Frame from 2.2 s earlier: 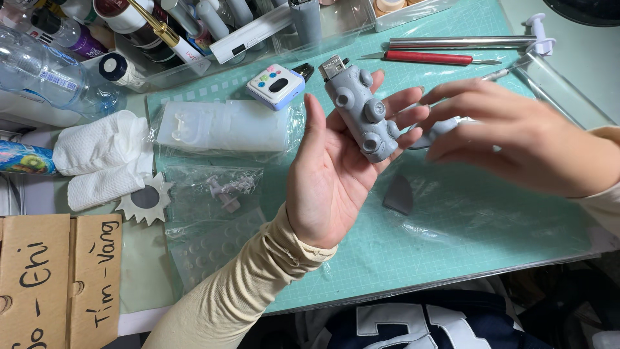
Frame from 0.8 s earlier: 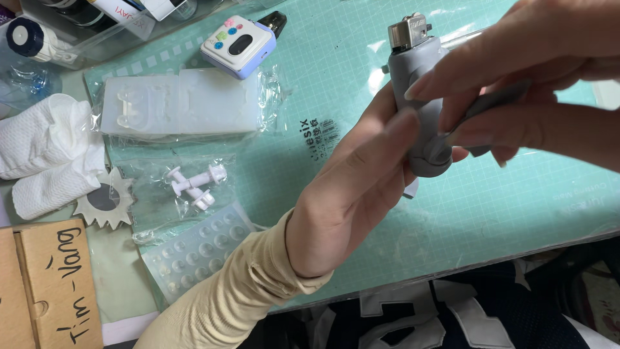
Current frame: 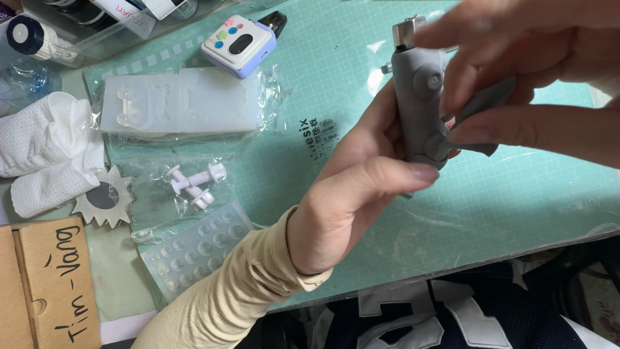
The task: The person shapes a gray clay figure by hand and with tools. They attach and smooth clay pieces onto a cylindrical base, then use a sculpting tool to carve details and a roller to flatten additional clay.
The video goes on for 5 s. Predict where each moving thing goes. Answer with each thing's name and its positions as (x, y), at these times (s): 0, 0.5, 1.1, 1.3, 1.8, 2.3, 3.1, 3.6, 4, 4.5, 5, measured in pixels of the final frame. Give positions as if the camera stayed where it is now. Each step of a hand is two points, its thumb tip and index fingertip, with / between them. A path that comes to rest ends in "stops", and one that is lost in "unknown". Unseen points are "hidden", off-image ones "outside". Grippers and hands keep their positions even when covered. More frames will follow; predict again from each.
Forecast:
gray clay-covered lighter: (419, 95) (417, 96) (413, 98) (415, 101) (414, 103) (415, 97) (385, 73) (399, 72) (408, 74) (410, 69) (417, 73)
thin gray clay piece: (480, 109) (455, 112) (449, 117) (448, 120) (442, 121) (440, 118) (416, 100) (433, 105) (439, 129) (434, 132) (440, 114)
left hand: (422, 170)/(440, 65) (410, 174)/(439, 81) (409, 172)/(427, 75) (406, 179)/(420, 79) (414, 170)/(416, 81) (412, 163)/(417, 71) (396, 125)/(412, 73) (413, 117)/(423, 69) (416, 117)/(425, 71) (412, 115)/(421, 68) (446, 143)/(427, 62)
right hand: (472, 123)/(446, 77) (454, 119)/(443, 61) (450, 126)/(439, 92) (450, 133)/(438, 91) (445, 139)/(442, 91) (448, 122)/(457, 64) (468, 107)/outside (462, 115)/outside (467, 139)/outside (462, 144)/(463, 120) (468, 120)/(482, 99)

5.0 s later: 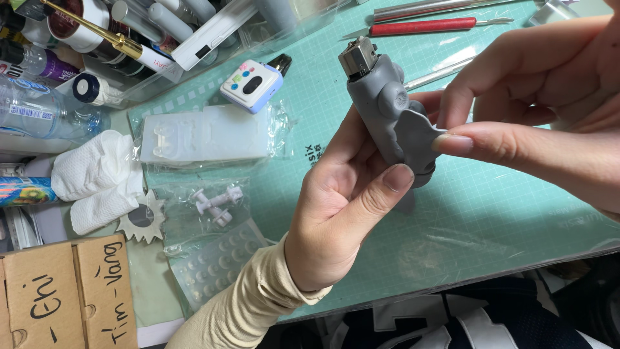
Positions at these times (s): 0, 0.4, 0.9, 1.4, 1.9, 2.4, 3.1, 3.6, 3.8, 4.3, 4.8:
gray clay-covered lighter: (384, 109) (380, 110) (383, 110) (382, 111) (379, 112) (382, 111) (379, 113) (374, 115) (374, 116) (376, 119) (385, 124)
left hand: (405, 171)/(398, 96) (391, 161)/(394, 95) (408, 175)/(396, 93) (410, 177)/(398, 100) (405, 172)/(396, 99) (406, 176)/(391, 88) (408, 173)/(394, 101) (401, 170)/(382, 90) (399, 170)/(379, 85) (403, 179)/(380, 82) (420, 185)/(386, 75)
right hand: (442, 145)/(456, 125) (449, 155)/(450, 137) (446, 153)/(452, 134) (441, 144)/(452, 127) (439, 137)/(447, 111) (444, 139)/(453, 118) (453, 124)/(478, 12) (449, 128)/outside (448, 133)/outside (450, 150)/outside (453, 158)/(480, 3)

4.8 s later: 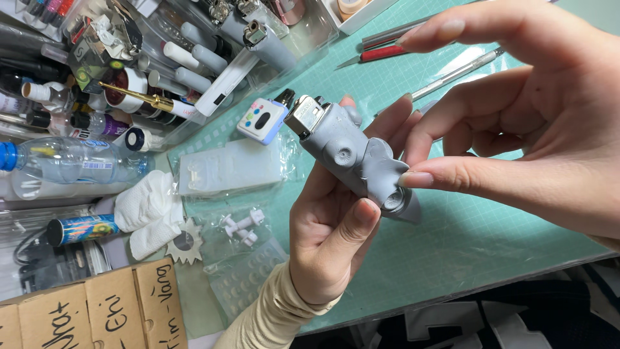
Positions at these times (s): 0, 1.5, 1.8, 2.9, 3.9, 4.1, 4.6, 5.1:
gray clay-covered lighter: (345, 153) (340, 156) (352, 156) (363, 163) (318, 156) (325, 155) (403, 169) (395, 153)
thin gray clay piece: (382, 170) (369, 168) (379, 169) (388, 180) (351, 166) (362, 163) (429, 184) (428, 169)
left hand: (372, 205)/(348, 109) (348, 204)/(356, 109) (360, 206)/(366, 113) (358, 215)/(383, 120) (339, 205)/(326, 105) (348, 202)/(334, 107) (401, 219)/(399, 119) (378, 208)/(374, 126)
right hand: (418, 175)/(413, 42) (483, 222)/(454, 220) (481, 224)/(456, 227) (484, 260)/(447, 232) (429, 202)/(463, 199) (417, 197)/(474, 230) (472, 191)/(441, 137) (450, 186)/(437, 132)

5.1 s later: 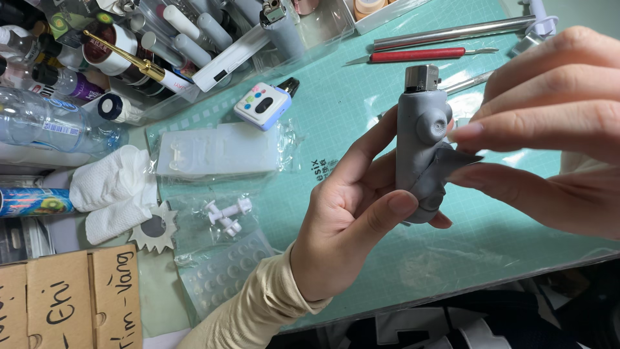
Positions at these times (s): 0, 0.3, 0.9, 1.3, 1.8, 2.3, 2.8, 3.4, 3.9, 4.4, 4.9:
gray clay-covered lighter: (420, 143) (416, 141) (419, 143) (417, 141) (427, 143) (423, 141) (420, 141) (415, 142) (391, 136) (370, 129) (376, 128)
thin gray clay piece: (446, 165) (440, 163) (439, 183) (443, 173) (455, 184) (450, 176) (440, 174) (437, 179) (421, 176) (406, 163) (415, 157)
left hand: (404, 197)/(395, 116) (403, 191)/(394, 107) (401, 196)/(396, 115) (389, 190)/(393, 112) (406, 196)/(400, 113) (410, 197)/(393, 107) (400, 199)/(391, 110) (398, 194)/(391, 109) (376, 185)/(376, 91) (366, 179)/(356, 79) (373, 182)/(355, 80)
right hand: (462, 185)/(466, 127) (465, 184)/(460, 126) (469, 194)/(469, 117) (463, 189)/(470, 97) (472, 180)/(479, 110) (469, 172)/(470, 137) (456, 172)/(511, 87) (458, 187)/(496, 99) (483, 201)/(522, 188) (458, 208)/(474, 216) (450, 211)/(431, 178)

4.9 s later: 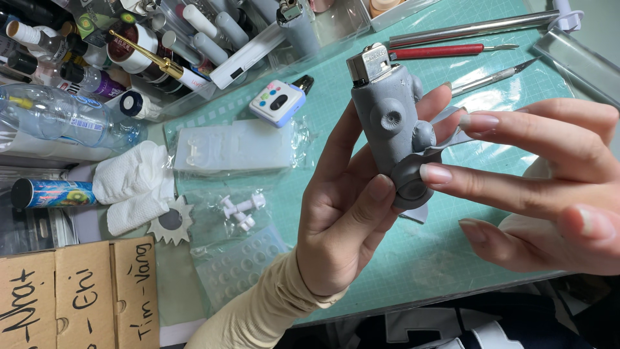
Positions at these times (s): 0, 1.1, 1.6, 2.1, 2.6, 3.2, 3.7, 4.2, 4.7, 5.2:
gray clay-covered lighter: (390, 126) (421, 136) (379, 126) (355, 116) (357, 112) (413, 133) (362, 111) (332, 118) (370, 153) (380, 162)
thin gray clay piece: (428, 155) (462, 164) (418, 152) (392, 142) (394, 135) (439, 167) (393, 123) (366, 129) (413, 167) (427, 175)
silver craft knife: (471, 85) (471, 85) (471, 85) (471, 85) (471, 85) (471, 85) (471, 85) (441, 101) (585, 161) (540, 194)
left hand: (387, 178)/(370, 79) (401, 187)/(395, 96) (375, 176)/(359, 82) (363, 166)/(341, 82) (364, 166)/(339, 82) (405, 186)/(385, 94) (367, 157)/(356, 77) (328, 147)/(333, 82) (366, 196)/(366, 113) (382, 205)/(372, 125)
right hand: (462, 210)/(443, 177) (486, 236)/(442, 182) (463, 216)/(572, 133) (448, 228)/(548, 146) (435, 213)/(536, 160) (478, 160)/(608, 58) (553, 52)/outside (497, 97)/(478, 72) (573, 157)/(546, 149) (590, 187)/(547, 186)

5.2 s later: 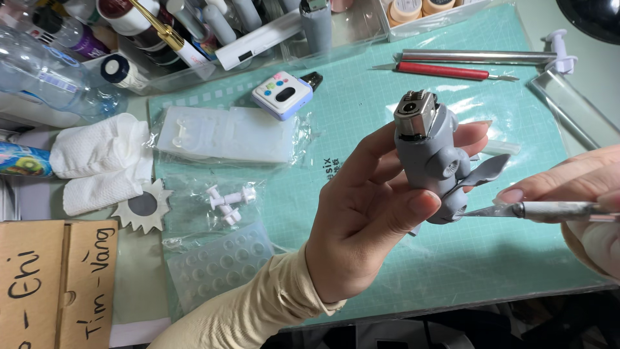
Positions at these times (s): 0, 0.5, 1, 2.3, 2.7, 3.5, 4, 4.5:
gray clay-covered lighter: (430, 157) (435, 157) (436, 159) (440, 162) (432, 158) (420, 156) (415, 157) (406, 154)
thin gray clay piece: (481, 174) (484, 177) (482, 178) (489, 185) (489, 185) (487, 182) (483, 183) (474, 181)
left hand: (430, 200)/(423, 119) (433, 203)/(424, 119) (436, 206)/(429, 116) (434, 206)/(431, 126) (428, 202)/(432, 138) (422, 196)/(424, 135) (415, 197)/(418, 131) (402, 189)/(414, 128)
right hand: (586, 209)/(546, 204) (571, 201)/(531, 195) (562, 203)/(519, 203) (590, 193)/(533, 210) (580, 195)/(518, 190) (597, 210)/(526, 201) (551, 207)/(513, 194) (546, 226)/(536, 204)

